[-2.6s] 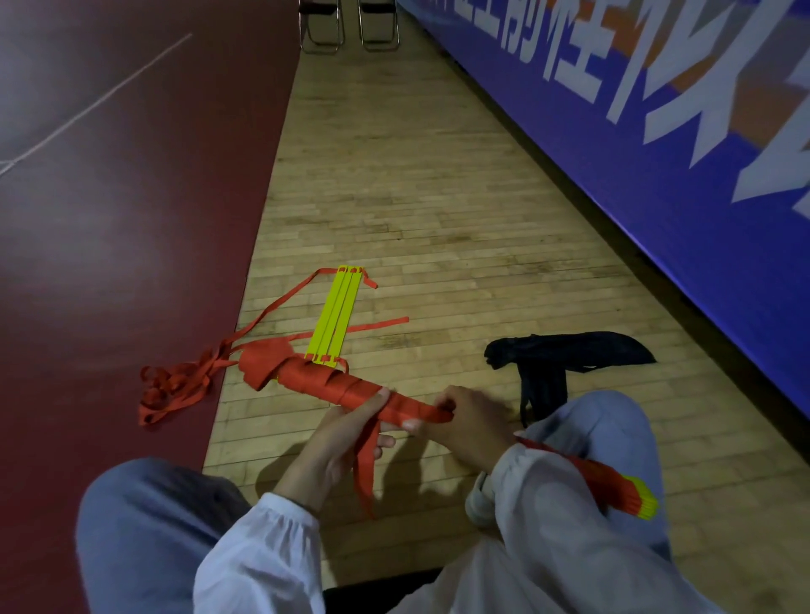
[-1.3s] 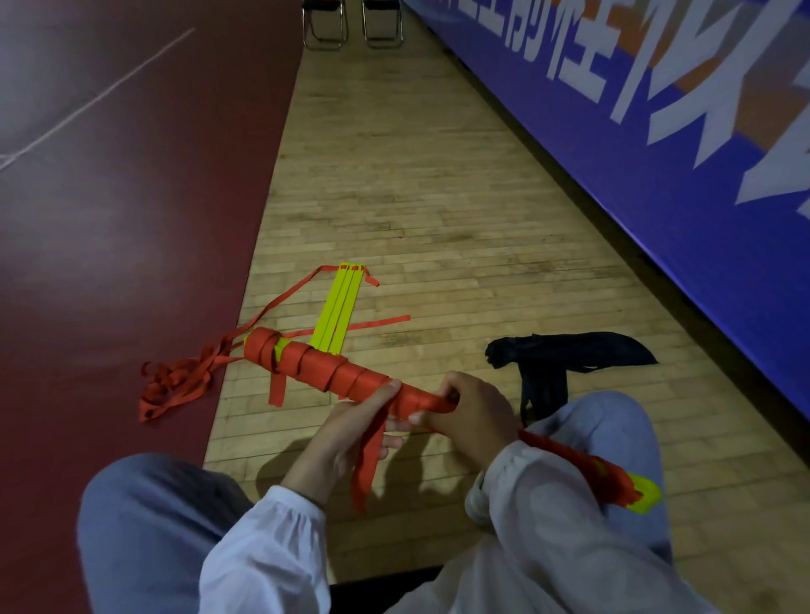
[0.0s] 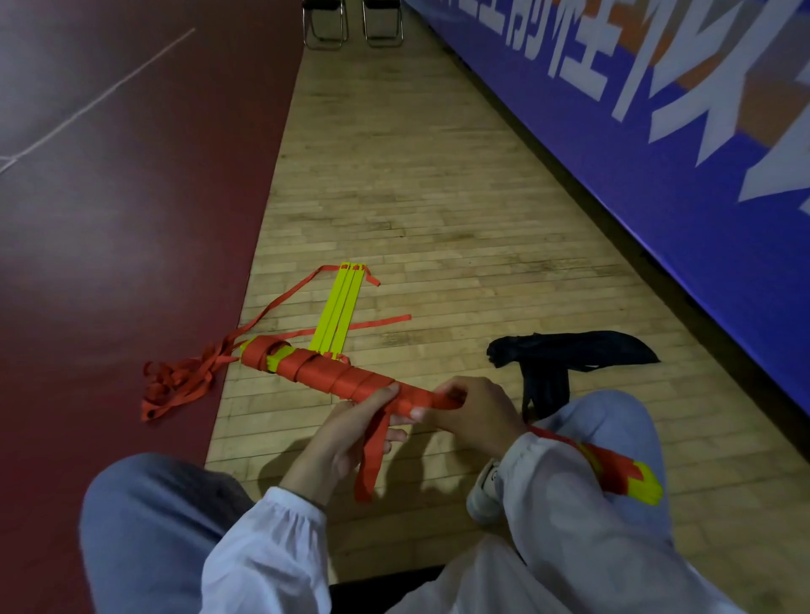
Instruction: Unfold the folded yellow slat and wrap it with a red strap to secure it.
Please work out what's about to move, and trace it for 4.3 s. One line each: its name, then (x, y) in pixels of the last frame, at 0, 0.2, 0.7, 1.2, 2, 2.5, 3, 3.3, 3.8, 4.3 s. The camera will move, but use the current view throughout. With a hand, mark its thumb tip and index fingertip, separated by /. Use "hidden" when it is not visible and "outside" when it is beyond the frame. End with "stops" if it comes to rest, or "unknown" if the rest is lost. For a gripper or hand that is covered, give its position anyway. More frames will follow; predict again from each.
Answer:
left hand: (402, 387)/(407, 400) (400, 396)/(405, 402) (400, 403)/(407, 408) (398, 395)/(409, 410) (400, 395)/(406, 410) (400, 388)/(413, 416) (400, 398)/(406, 407) (397, 409)/(403, 419) (400, 404)/(407, 411) (401, 390)/(416, 420)
right hand: (409, 411)/(427, 399) (408, 419)/(427, 400) (416, 400)/(428, 408) (414, 406)/(428, 398) (410, 403)/(429, 430) (409, 402)/(429, 422) (401, 421)/(424, 403) (411, 402)/(426, 417) (414, 400)/(429, 411) (410, 415)/(431, 404)

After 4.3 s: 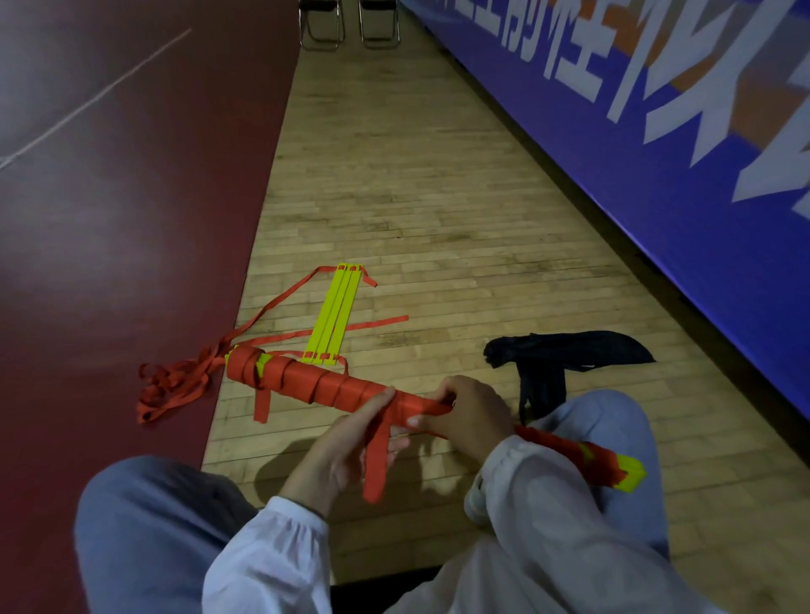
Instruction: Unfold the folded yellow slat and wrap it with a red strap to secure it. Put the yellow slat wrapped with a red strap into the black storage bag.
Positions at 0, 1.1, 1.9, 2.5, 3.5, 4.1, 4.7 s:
yellow slat bundle wrapped in red strap: (421, 410) (422, 399) (419, 412) (433, 409) (526, 333) (569, 407) (563, 441)
left hand: (398, 390)/(413, 420) (409, 385)/(417, 394) (402, 408)/(414, 409) (403, 415)/(405, 419) (522, 326)/(526, 339) (572, 401)/(567, 414) (546, 443)/(553, 440)
right hand: (407, 416)/(428, 404) (405, 402)/(421, 388) (406, 412)/(418, 406) (421, 408)/(433, 399) (517, 327)/(519, 338) (577, 419)/(568, 417) (567, 447)/(559, 445)

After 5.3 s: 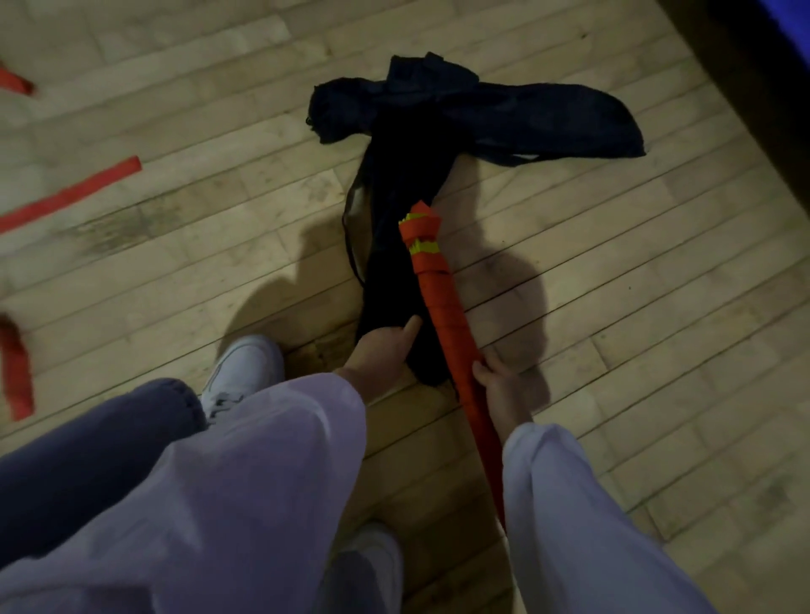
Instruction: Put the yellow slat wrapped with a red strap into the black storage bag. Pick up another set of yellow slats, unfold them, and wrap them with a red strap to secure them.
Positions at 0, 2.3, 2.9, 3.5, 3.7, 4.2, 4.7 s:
yellow slat bundle wrapped in red strap: (462, 354) (424, 380) (426, 346) (391, 368) hidden hidden hidden
black storage bag: (399, 241) (420, 234) (414, 232) (403, 240) (391, 239) (399, 256) (399, 179)
left hand: (400, 348)/(418, 316) (386, 367)/(385, 345) (375, 379)/(372, 372) (372, 397)/(378, 378) (378, 366)/(370, 343) (366, 379)/(380, 369) (29, 305)/(107, 313)
right hand: (472, 359)/(461, 356) (471, 350)/(461, 354) (437, 352)/(437, 352) (419, 337)/(406, 348) (419, 360)/(403, 354) (415, 367)/(413, 368) (82, 234)/outside

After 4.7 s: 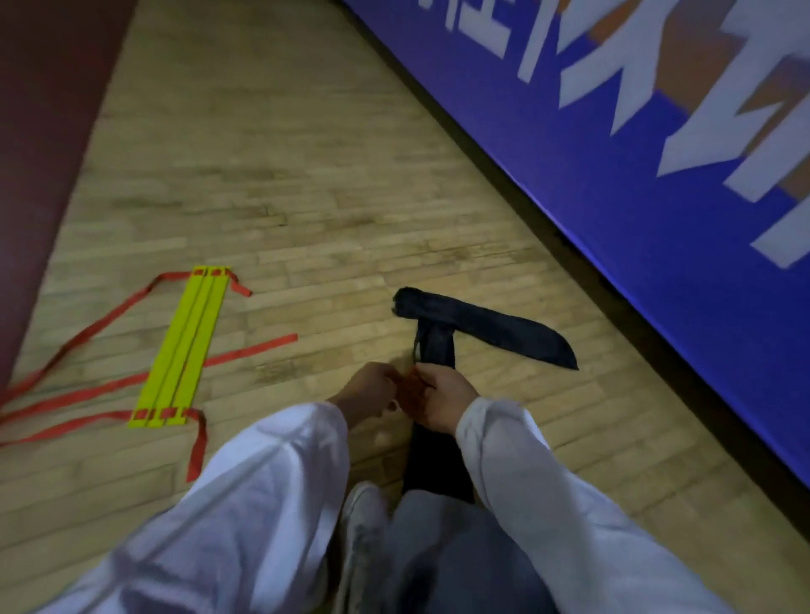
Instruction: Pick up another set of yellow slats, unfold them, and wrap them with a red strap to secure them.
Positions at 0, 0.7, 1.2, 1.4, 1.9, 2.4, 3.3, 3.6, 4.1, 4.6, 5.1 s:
yellow slat set with loose red straps: (184, 344) (184, 344) (189, 342) (191, 345) (194, 350) (204, 355) (151, 320) (153, 300) (195, 314) (201, 317) (209, 318)
left hand: (385, 387)/(402, 391) (174, 402)/(192, 399) (145, 416)/(139, 406) (138, 423)/(129, 408) (145, 434)/(137, 417) (164, 429)/(178, 421) (143, 342)/(148, 335) (148, 345)/(149, 337) (176, 332)/(175, 319) (174, 316)/(149, 308) (164, 325)/(143, 305)
right hand: (412, 372)/(409, 376) (201, 389)/(191, 396) (184, 391)/(182, 397) (194, 405)/(185, 413) (182, 408)/(185, 408) (203, 406)/(203, 408) (157, 378)/(151, 384) (129, 348)/(131, 361) (186, 329)/(186, 317) (164, 307)/(161, 334) (185, 308)/(181, 325)

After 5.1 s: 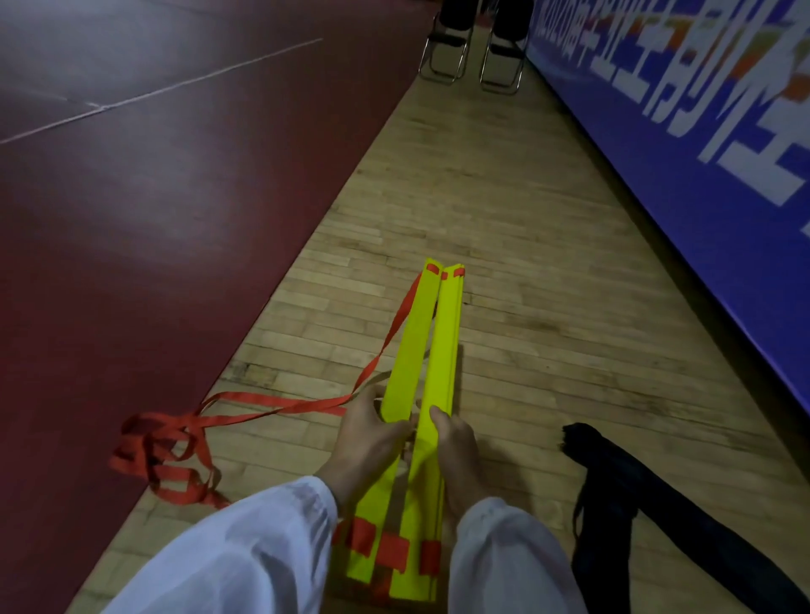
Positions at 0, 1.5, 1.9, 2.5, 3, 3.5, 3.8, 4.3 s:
yellow slat set with loose red straps: (419, 405) (442, 414) (457, 416) (392, 403) (412, 419) (402, 410) (406, 407) (472, 379)
left hand: (411, 424)/(405, 400) (450, 488)/(444, 493) (436, 515)/(437, 510) (372, 362)/(378, 376) (430, 428)/(420, 434) (328, 327)/(329, 336) (317, 325)/(315, 342) (436, 510)/(431, 512)
right hand: (426, 406)/(412, 418) (417, 411)/(416, 421) (464, 391)/(444, 424) (404, 418)/(394, 442) (394, 430)/(387, 448) (407, 414)/(417, 453) (419, 414)/(428, 471) (484, 361)/(455, 404)

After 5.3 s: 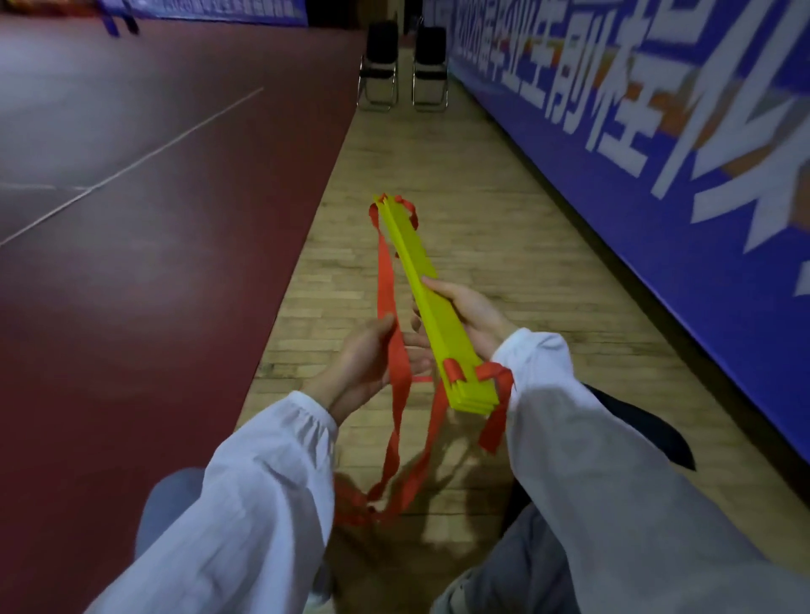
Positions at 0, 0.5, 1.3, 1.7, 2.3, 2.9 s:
yellow slat set with loose red straps: (433, 304) (440, 313) (435, 310) (428, 307) (432, 296) (464, 316)
left hand: (398, 313)/(434, 340) (432, 352)/(470, 389) (444, 418)/(440, 428) (444, 409)/(443, 433) (458, 406)/(431, 413) (450, 391)/(441, 404)
right hand: (419, 281)/(414, 302) (424, 297)/(417, 311) (436, 289)/(417, 310) (425, 290)/(419, 301) (412, 304)/(428, 298) (441, 298)/(423, 288)

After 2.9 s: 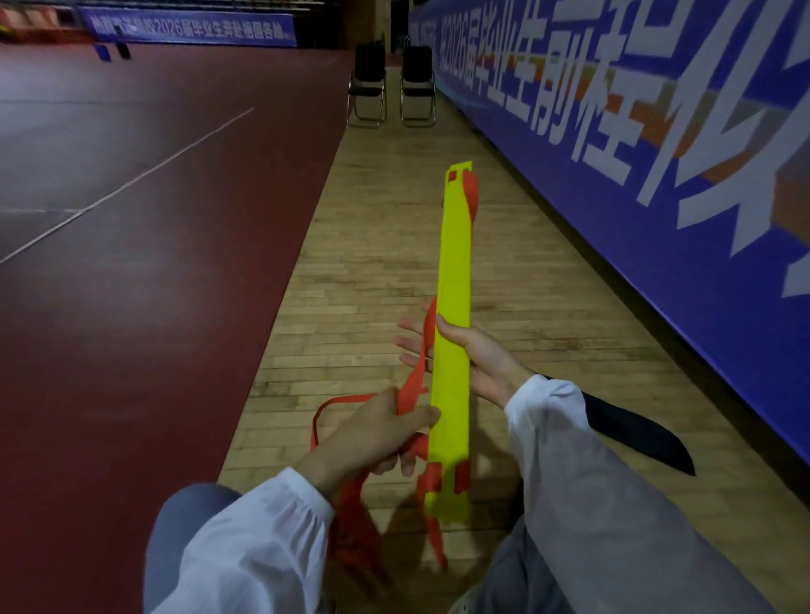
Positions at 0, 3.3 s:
right hand: (429, 314)/(412, 305) (416, 327)/(410, 317)

